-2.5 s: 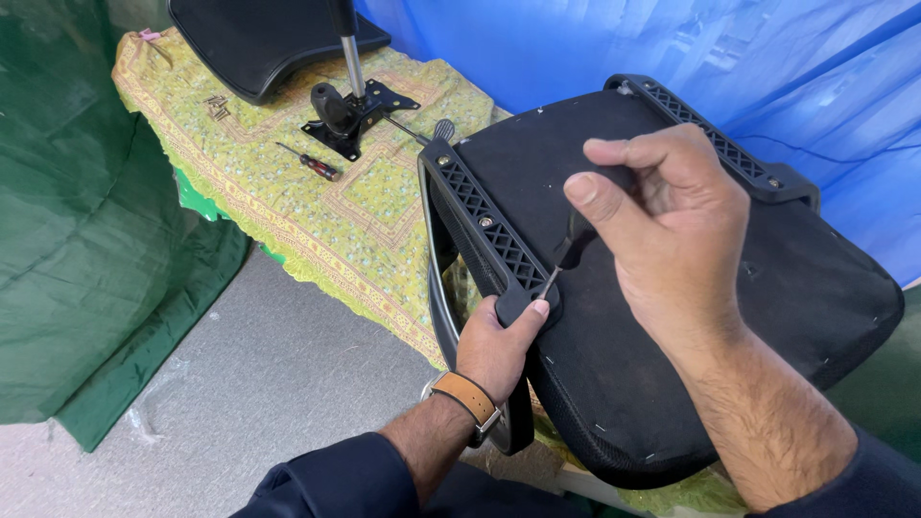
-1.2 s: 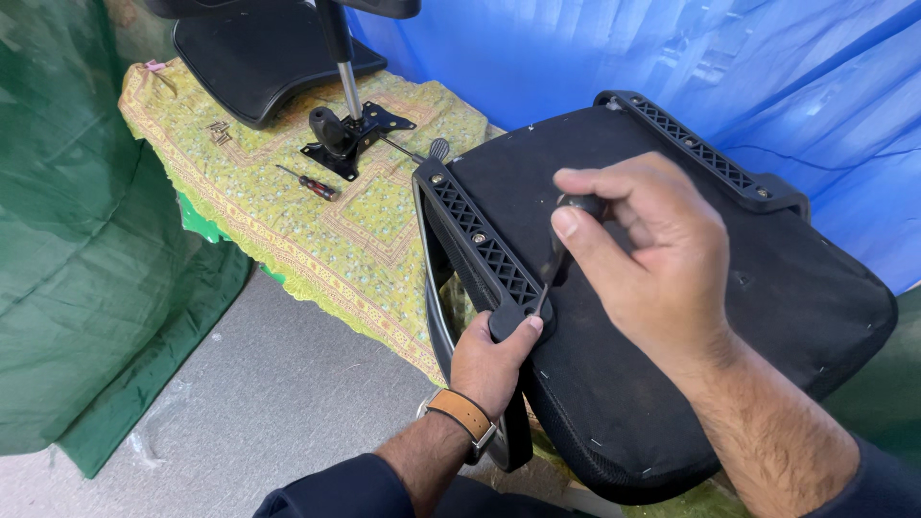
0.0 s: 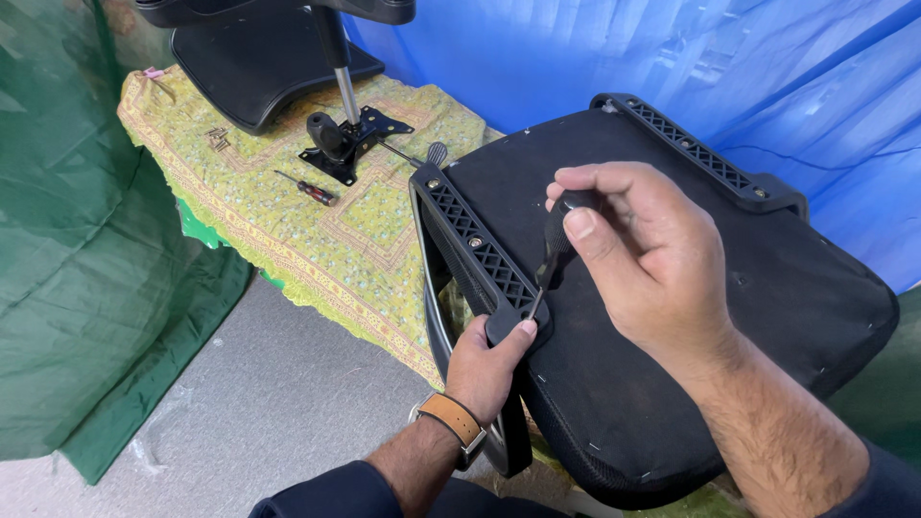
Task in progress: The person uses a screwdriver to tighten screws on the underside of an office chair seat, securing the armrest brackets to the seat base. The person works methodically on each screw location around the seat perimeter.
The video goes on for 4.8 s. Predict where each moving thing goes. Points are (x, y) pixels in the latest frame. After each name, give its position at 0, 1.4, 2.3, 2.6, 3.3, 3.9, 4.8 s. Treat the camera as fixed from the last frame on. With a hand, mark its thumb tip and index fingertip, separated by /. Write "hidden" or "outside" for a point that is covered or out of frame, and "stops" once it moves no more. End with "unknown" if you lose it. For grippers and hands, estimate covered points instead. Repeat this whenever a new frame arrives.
black-handled screwdriver: (553, 256) (565, 264) (559, 270) (544, 275) (538, 262) (564, 265) (552, 257)
left hand: (529, 324)/(521, 327) (537, 328)/(524, 329) (536, 331)/(524, 333) (537, 333)/(524, 333) (539, 343)/(529, 335) (538, 343)/(523, 335) (507, 357)/(524, 320)
right hand: (574, 216)/(568, 182) (598, 219)/(563, 184) (602, 206)/(585, 184) (542, 238)/(544, 194) (562, 235)/(547, 192) (586, 223)/(567, 194) (619, 231)/(616, 194)

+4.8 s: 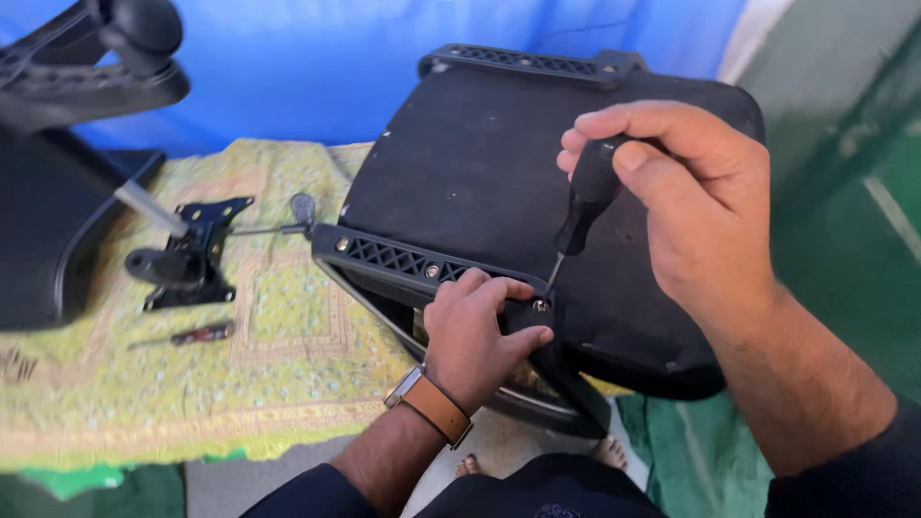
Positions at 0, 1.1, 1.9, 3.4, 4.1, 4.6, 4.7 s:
black-handled screwdriver: (574, 230) (575, 298) (609, 272) (586, 242) (628, 248) (617, 247) (616, 246)
metal armrest screw: (541, 305) hidden (590, 312) stops
left hand: (542, 341)/(527, 299) (570, 322)/(537, 306) (513, 328)/(536, 267) (451, 304)/(457, 251) stops
right hand: (624, 164)/(596, 132) (588, 233)/(565, 170) (693, 217)/(673, 163) (684, 112)/(647, 163) (783, 154)/(720, 174) (726, 141)/(731, 147) (690, 137)/(725, 144)

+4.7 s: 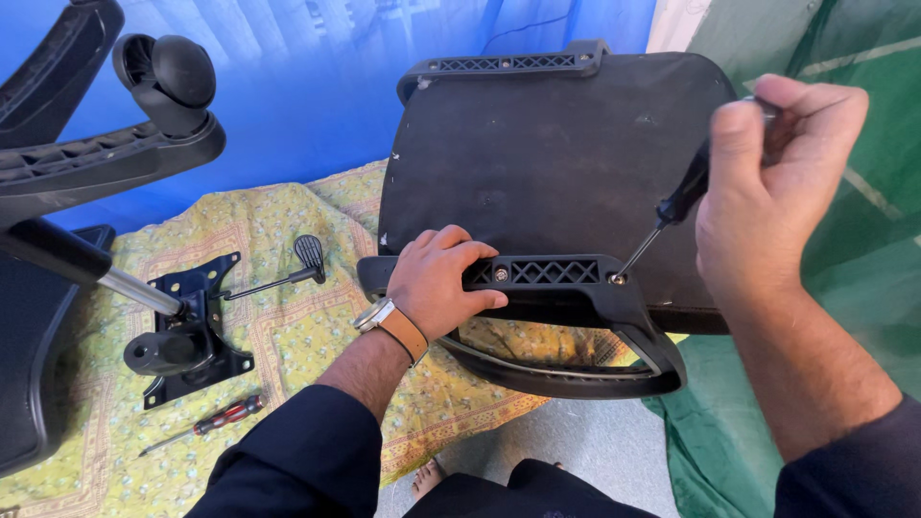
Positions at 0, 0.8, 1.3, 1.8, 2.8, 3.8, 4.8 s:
black-handled screwdriver: (678, 204) (663, 209) (667, 218) (642, 214) (678, 229) (693, 218) (721, 235)
left hand: (502, 302)/(489, 256) (502, 301)/(489, 254) (502, 301)/(489, 253) (502, 301)/(487, 254) (503, 301)/(488, 254) (605, 327)/(608, 283) (600, 328)/(614, 285)
right hand: (735, 96)/(764, 98) (704, 135)/(716, 75) (742, 110)/(725, 163) (685, 135)/(681, 93) (828, 120)/(740, 189) (722, 137)/(759, 112) (775, 167)/(798, 168)

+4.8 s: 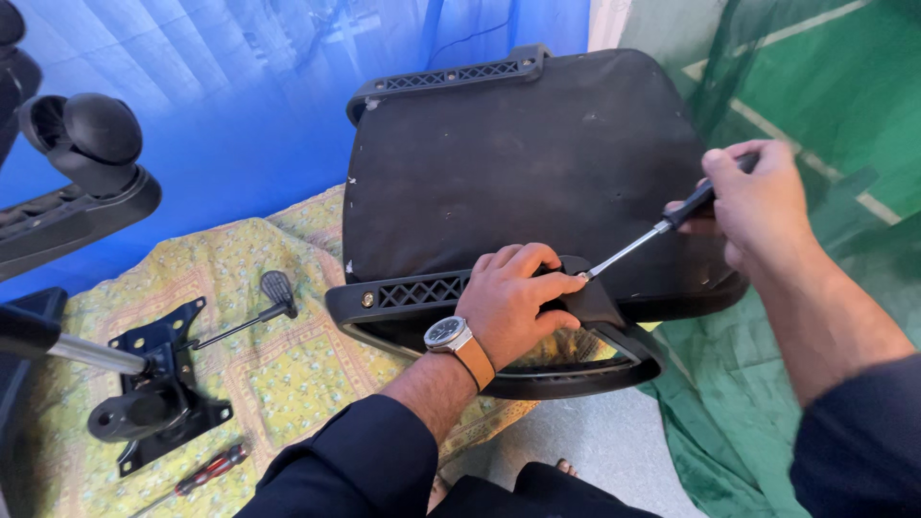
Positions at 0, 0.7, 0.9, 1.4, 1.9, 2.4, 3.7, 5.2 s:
black-handled screwdriver: (673, 219) (668, 233) (670, 231) (673, 242) (669, 240) (668, 239) (668, 242) (648, 238)
metal armrest screw: (583, 276) (599, 267) hidden hidden hidden hidden hidden hidden
left hand: (573, 326)/(580, 282) (572, 320)/(577, 280) (576, 324)/(576, 277) (584, 273)/(576, 264) (577, 279)/(578, 272) (570, 277)/(568, 270) (578, 277)/(573, 265) (516, 267)/(517, 249)
right hand: (713, 149)/(733, 148) (706, 177)/(722, 182) (711, 177)/(731, 181) (724, 192)/(738, 200) (719, 187)/(736, 193) (716, 190)/(727, 194) (715, 194)/(726, 200) (699, 175)/(706, 177)

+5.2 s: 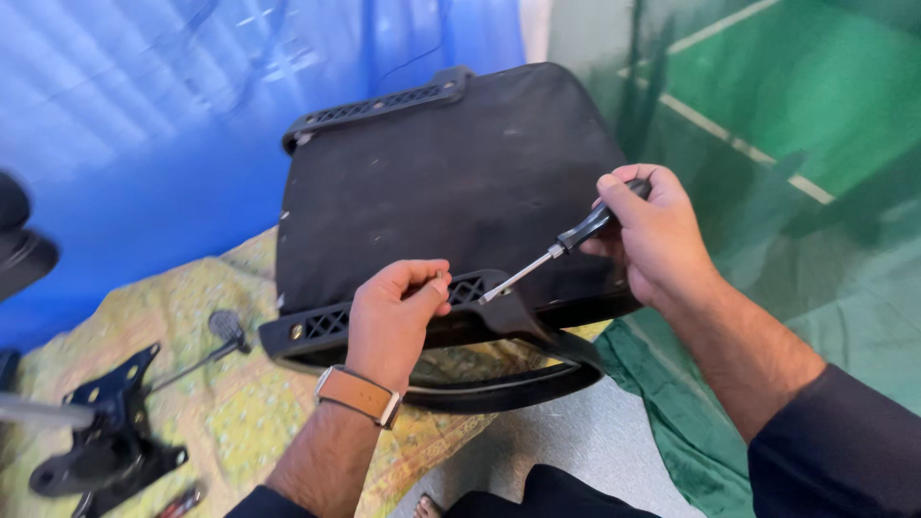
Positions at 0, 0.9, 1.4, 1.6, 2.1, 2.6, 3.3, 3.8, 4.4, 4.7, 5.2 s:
black-handled screwdriver: (568, 242) (293, 317) (125, 485) (158, 495) (209, 448) (191, 413) (350, 253) (347, 263) (334, 266) (325, 248) (327, 252)
metal armrest screw: hidden (203, 432) hidden hidden hidden hidden outside stops
left hand: (443, 284)/(446, 266) (227, 416)/(237, 403) (105, 512)/(111, 500) outside outside outside (384, 337)/(368, 281) (399, 331)/(384, 281) stops
right hand: (605, 178)/(614, 179) (295, 247)/(309, 231) (170, 469)/(172, 446) (188, 496)/(194, 486) (234, 450)/(240, 446) (220, 410)/(223, 395) (349, 210)/(351, 155) (335, 236)/(337, 181) (311, 221)/(314, 184) (302, 249)/(305, 209) (293, 200)/(320, 223)

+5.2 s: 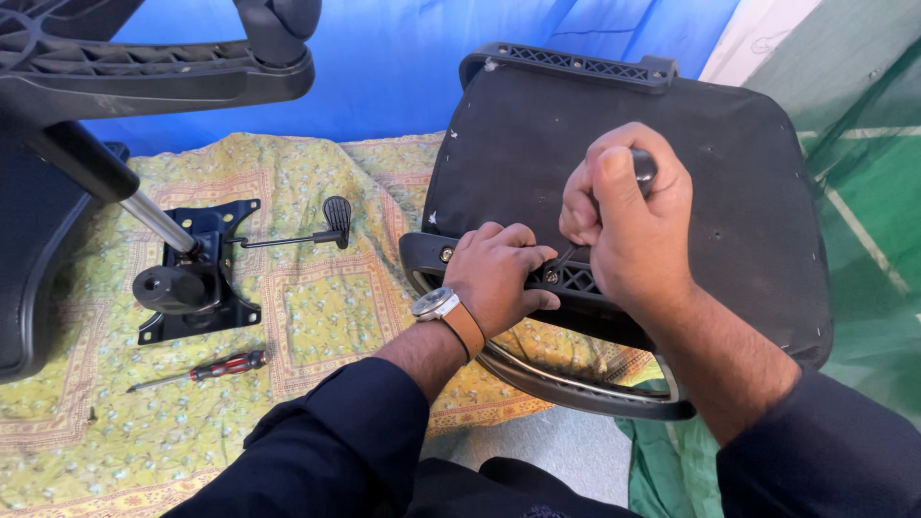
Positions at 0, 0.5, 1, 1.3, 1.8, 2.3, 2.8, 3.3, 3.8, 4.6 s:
black-handled screwdriver: (604, 213) (609, 215) (588, 222) (589, 225) (580, 230) (581, 225) (571, 231) (578, 241) (570, 231) (561, 245)
left hand: (554, 308)/(550, 256) (553, 304)/(551, 254) (554, 307)/(551, 255) (554, 305)/(551, 253) (552, 304)/(550, 252) (552, 305)/(550, 255) (550, 306)/(549, 254) (550, 306)/(556, 258) (549, 296)/(543, 277) (545, 295)/(538, 279)
right hand: (619, 150)/(603, 180) (632, 156)/(633, 151) (575, 161)/(584, 146) (566, 168)/(589, 157) (575, 155)/(583, 182) (577, 128)/(579, 176) (570, 113)/(577, 168) (614, 129)/(611, 188) (578, 117)/(580, 174) (597, 137)/(570, 190)

